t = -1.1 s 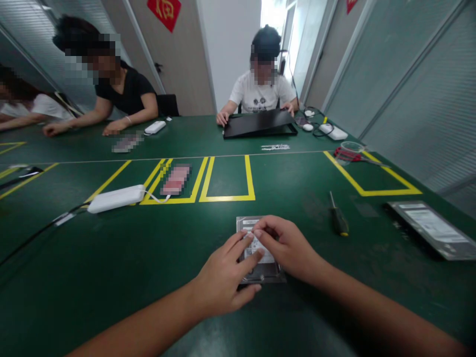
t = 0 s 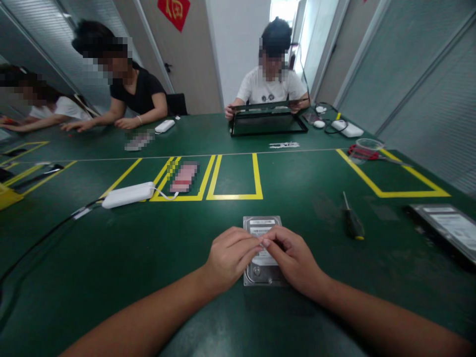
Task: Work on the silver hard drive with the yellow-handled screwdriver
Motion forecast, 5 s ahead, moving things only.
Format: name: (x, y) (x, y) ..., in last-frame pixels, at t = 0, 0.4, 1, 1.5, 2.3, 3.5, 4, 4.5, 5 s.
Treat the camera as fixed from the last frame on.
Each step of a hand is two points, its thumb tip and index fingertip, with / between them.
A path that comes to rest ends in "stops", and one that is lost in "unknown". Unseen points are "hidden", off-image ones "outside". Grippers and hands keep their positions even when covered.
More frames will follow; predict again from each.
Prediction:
tiny metal screw: (262, 242) (263, 238) (241, 222) (244, 219) stops
left hand: (260, 249)/(264, 243) (259, 245)/(265, 242) (239, 225)/(240, 226) (241, 217)/(242, 220) (246, 216)/(246, 216) (243, 217)/(245, 215) (244, 215)/(246, 216) (244, 216)/(245, 217) (241, 215)/(241, 217)
right hand: (264, 239)/(263, 248) (266, 237)/(262, 245) (262, 264)/(253, 258) (259, 288)/(245, 260) (257, 287)/(243, 258) (256, 288)/(244, 259) stops

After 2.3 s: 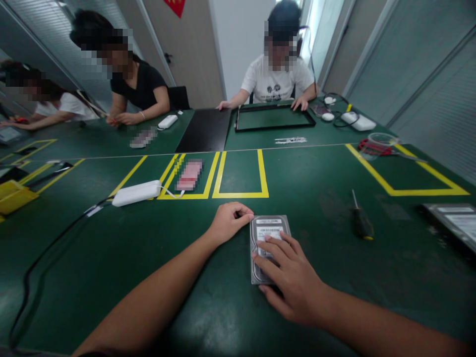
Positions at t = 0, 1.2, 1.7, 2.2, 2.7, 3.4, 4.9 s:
yellow and black screwdriver: (361, 220) (361, 220) (361, 220) (361, 220) (361, 220) (361, 220) (271, 184)
left hand: (252, 215)/(252, 216) (250, 216)/(251, 215) (250, 215)/(253, 216) (251, 216)/(252, 217) (248, 216)/(248, 217) (283, 297)/(292, 263) unknown
right hand: (265, 286)/(251, 259) (264, 287)/(251, 258) (263, 287)/(251, 258) (263, 287)/(251, 258) (262, 288)/(252, 260) (320, 232)/(324, 231) (271, 168)/(268, 158)

